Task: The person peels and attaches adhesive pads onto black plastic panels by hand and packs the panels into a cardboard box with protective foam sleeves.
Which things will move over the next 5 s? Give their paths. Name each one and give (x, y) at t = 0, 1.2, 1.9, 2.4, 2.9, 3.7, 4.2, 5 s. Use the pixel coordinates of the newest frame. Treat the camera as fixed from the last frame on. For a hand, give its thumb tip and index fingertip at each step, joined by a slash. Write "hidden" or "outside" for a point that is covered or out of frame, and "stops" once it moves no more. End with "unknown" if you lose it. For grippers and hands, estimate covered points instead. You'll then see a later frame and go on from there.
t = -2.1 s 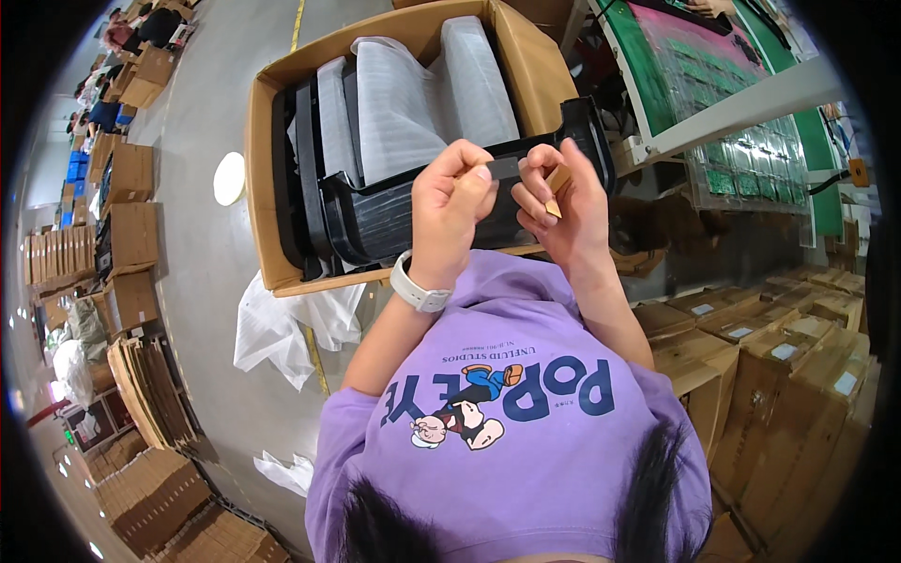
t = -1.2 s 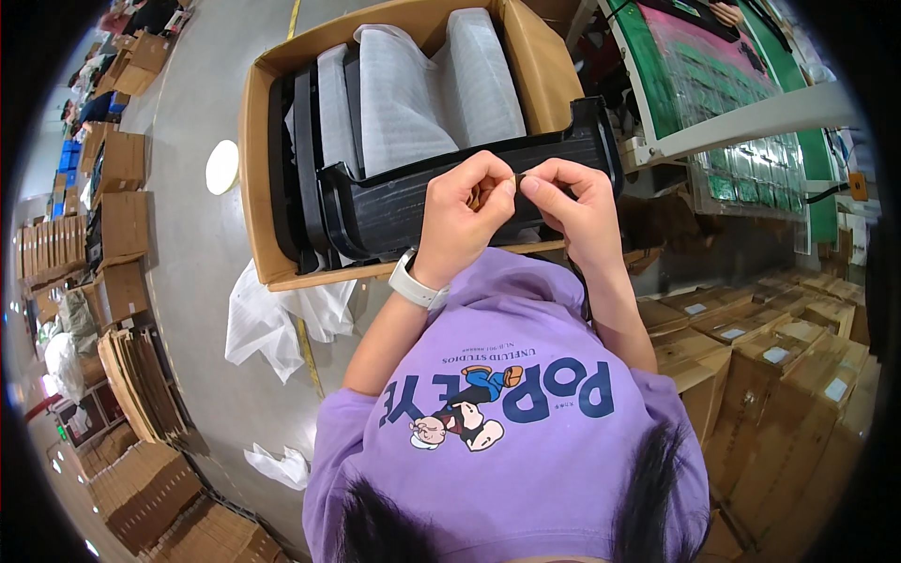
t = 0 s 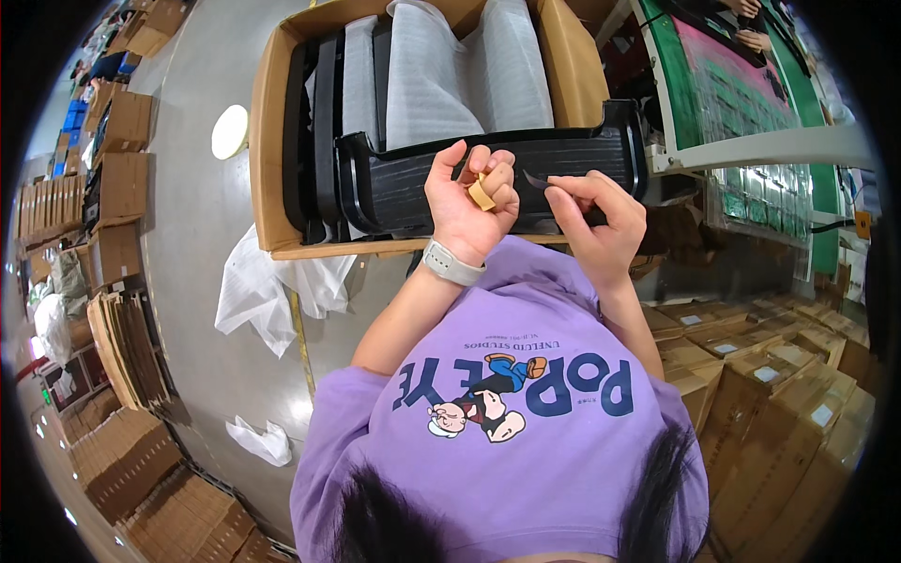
translucent adhesive pad: (535, 180) (539, 167) (503, 179) (504, 182) (505, 182) (495, 182) stops
tan adhesive backing strips: (481, 193) (489, 174) hidden hidden hidden hidden hidden hidden
left hand: (465, 140)/(472, 163) (528, 157)/(538, 161) (429, 186)/(426, 194) unknown
right hand: (556, 189)/(558, 181) (551, 174)/(554, 170) (527, 176)/(531, 175) (524, 176)/(531, 178) (527, 178)/(535, 179) (524, 180)/(540, 180) (518, 171)/(543, 178) (522, 187)/(539, 187)

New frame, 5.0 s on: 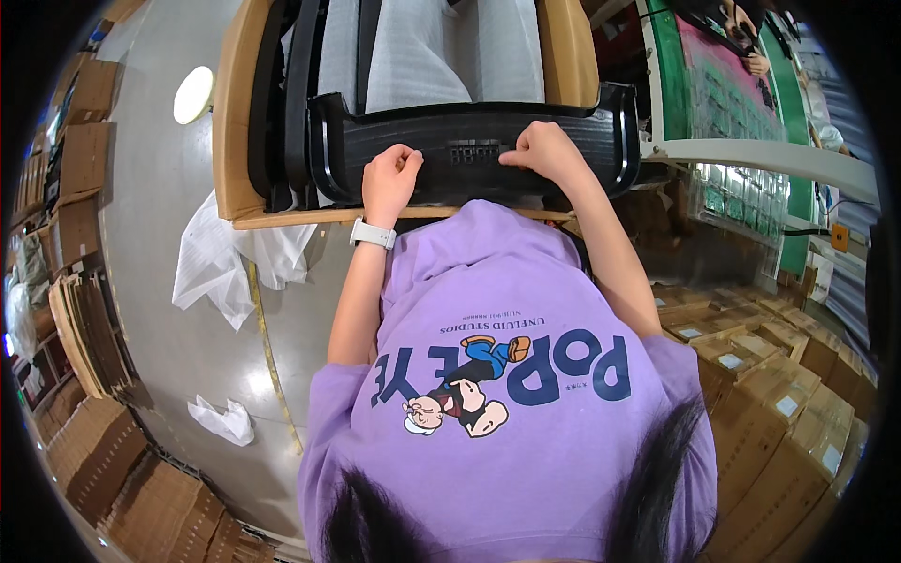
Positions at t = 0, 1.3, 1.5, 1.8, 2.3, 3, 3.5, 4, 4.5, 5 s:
black plastic panel: (473, 152) (555, 87) outside outside outside outside stops
black plastic panel: (298, 91) (298, 91) (298, 91) (298, 91) (298, 91) (298, 91) (284, 56) (128, 146) (289, 114) (488, 119)
tan adhesive backing strips: hidden hidden hidden hidden hidden (550, 82) hidden hidden hidden (673, 212)
left hand: (419, 153)/(413, 160) (241, 178)/(261, 180) (290, 177)/(305, 183) (318, 176)/(323, 183) (323, 189)/(331, 207) (308, 120)/(284, 124) (261, 75)/(247, 82) (145, 210)/(145, 215) (316, 159)/(322, 172) (552, 170)/(555, 187)
right hand: (508, 159)/(524, 160) (616, 142)/(633, 132) (636, 5)/(651, 4) outside outside (535, 67)/(535, 55) (563, 156)/(555, 145) (606, 90)/(594, 86) (695, 128)/(685, 114) (692, 176)/(683, 158)

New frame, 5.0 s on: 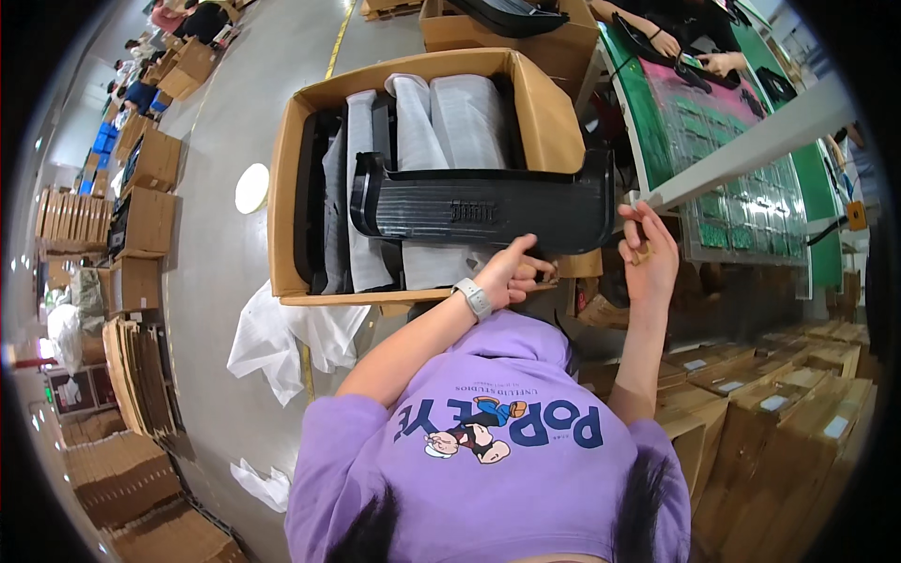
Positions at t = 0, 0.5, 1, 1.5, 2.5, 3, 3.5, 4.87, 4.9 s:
black plastic panel: (479, 211) (463, 191) stops
translucent adhesive pad: hidden (520, 215) (504, 209) (496, 201) (488, 204) (490, 203) (489, 206) (470, 190) (471, 191)
tan adhesive backing strips: (641, 255) (568, 237) (463, 219) (453, 217) (450, 225) (448, 228) (447, 231) (438, 220) (439, 221)
left hand: (530, 245)/(535, 260) (515, 223)/(513, 220) (510, 216)/(504, 214) (503, 212)/(500, 202) (489, 216)/(492, 211) (491, 216)/(490, 210) (488, 217)/(492, 207) (473, 205)/(471, 206) (473, 207)/(471, 207)
right hand: (650, 213)/(638, 199) (529, 193)/(516, 194) (518, 183)/(504, 182) (514, 181)/(502, 191) (502, 179)/(479, 186) (504, 178)/(482, 183) (505, 182)/(476, 185) (490, 203)/(489, 196) (489, 207)/(488, 198)

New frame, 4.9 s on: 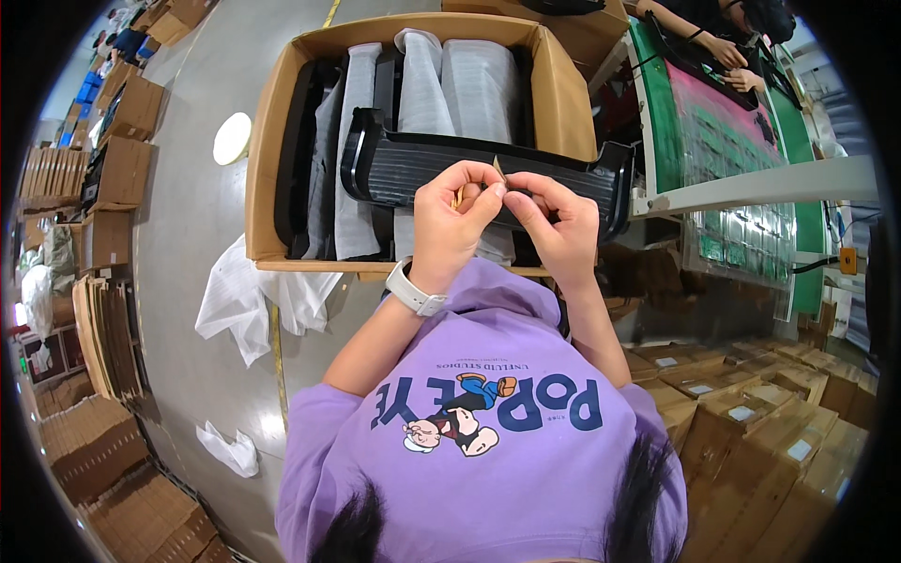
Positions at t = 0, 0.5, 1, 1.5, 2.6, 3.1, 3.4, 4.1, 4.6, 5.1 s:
translucent adhesive pad: (500, 170) (507, 181) (499, 195) (533, 166) (490, 191) (491, 191) (498, 186) (497, 190) (496, 190) (484, 180)
left hand: (501, 188)/(498, 188) (506, 194)/(501, 195) (497, 197)/(488, 213) (474, 193)/(458, 205) (478, 184)/(481, 188) (482, 193)/(479, 195) (464, 193)/(462, 197) (430, 207)/(422, 222) stops
right hand: (516, 191)/(516, 181) (520, 192)/(515, 193) (508, 203)/(506, 206) (547, 174)/(545, 175) (491, 205)/(499, 193) (498, 200)/(500, 205) (515, 190)/(518, 195) (513, 192)/(518, 194) (512, 191)/(520, 195) (504, 180)/(523, 189)

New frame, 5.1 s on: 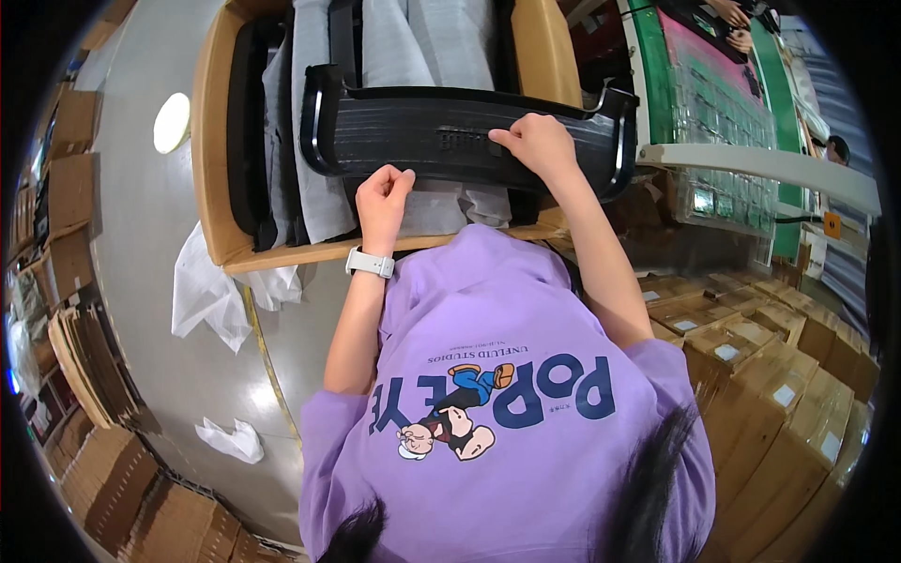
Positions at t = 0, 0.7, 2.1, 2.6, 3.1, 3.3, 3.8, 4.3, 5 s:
black plastic panel: (467, 138) (478, 144) outside outside stops
black plastic panel: (343, 45) (343, 45) (343, 45) (343, 45) (341, 102) (263, 90) (378, 143) (496, 185) (568, 219)
tan-backed adhesive pad: hidden hidden hidden hidden hidden hidden hidden (560, 242) (620, 190)
left hand: (411, 172)/(403, 191) (394, 177)/(396, 201) (378, 209)/(377, 219) (348, 118)/(325, 139) (307, 83)/(301, 91) (210, 75)/(202, 90) (389, 171)/(400, 194) (543, 224)/(546, 240) (611, 212)/(615, 199)
right hand: (496, 137)/(516, 146) (503, 191)/(522, 185) outside (501, 7)/outside (556, 182)/(554, 165) (558, 204)/(556, 187) (594, 160)/(572, 155) (619, 183)/(619, 190) (672, 159)/(630, 120)

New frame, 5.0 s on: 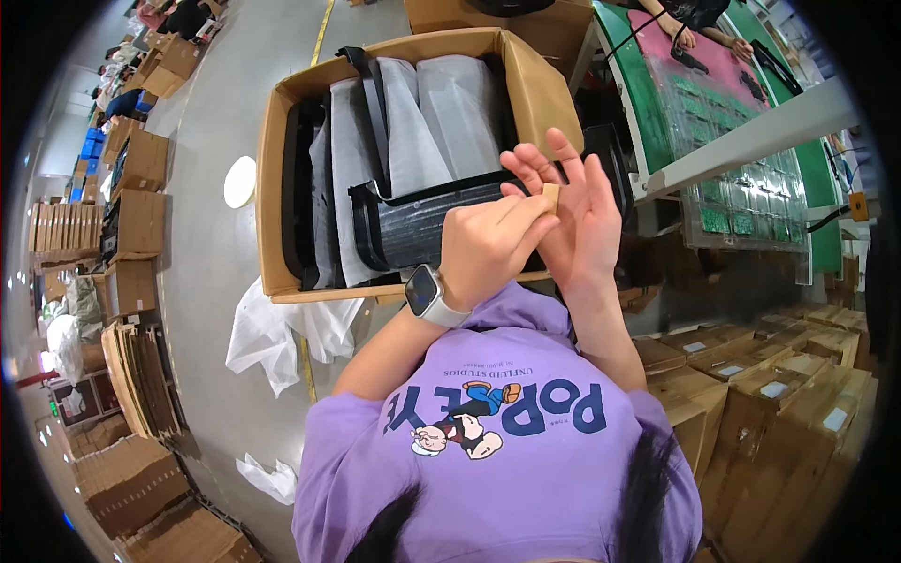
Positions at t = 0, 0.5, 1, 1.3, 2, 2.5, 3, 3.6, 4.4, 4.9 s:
tan-backed adhesive pad: (550, 197) (519, 202) (502, 206) (499, 201) (503, 203) (497, 202) (471, 194) (466, 200) (484, 191) (452, 196)
left hand: (549, 220)/(546, 205) (510, 220)/(507, 209) (496, 230)/(493, 220) (496, 222)/(492, 212) (494, 226)/(490, 214) (492, 219)/(487, 215) (464, 193)/(463, 194) (460, 195)/(460, 199) (466, 184)/(470, 205) (451, 190)/(448, 208)
right hand: (598, 156)/(549, 134) (558, 153)/(509, 136) (530, 158)/(487, 146) (521, 150)/(483, 144) (521, 159)/(483, 150) (513, 166)/(490, 157) (476, 203)/(472, 188) (476, 208)/(472, 198) (495, 190)/(494, 190) (508, 177)/(505, 179)

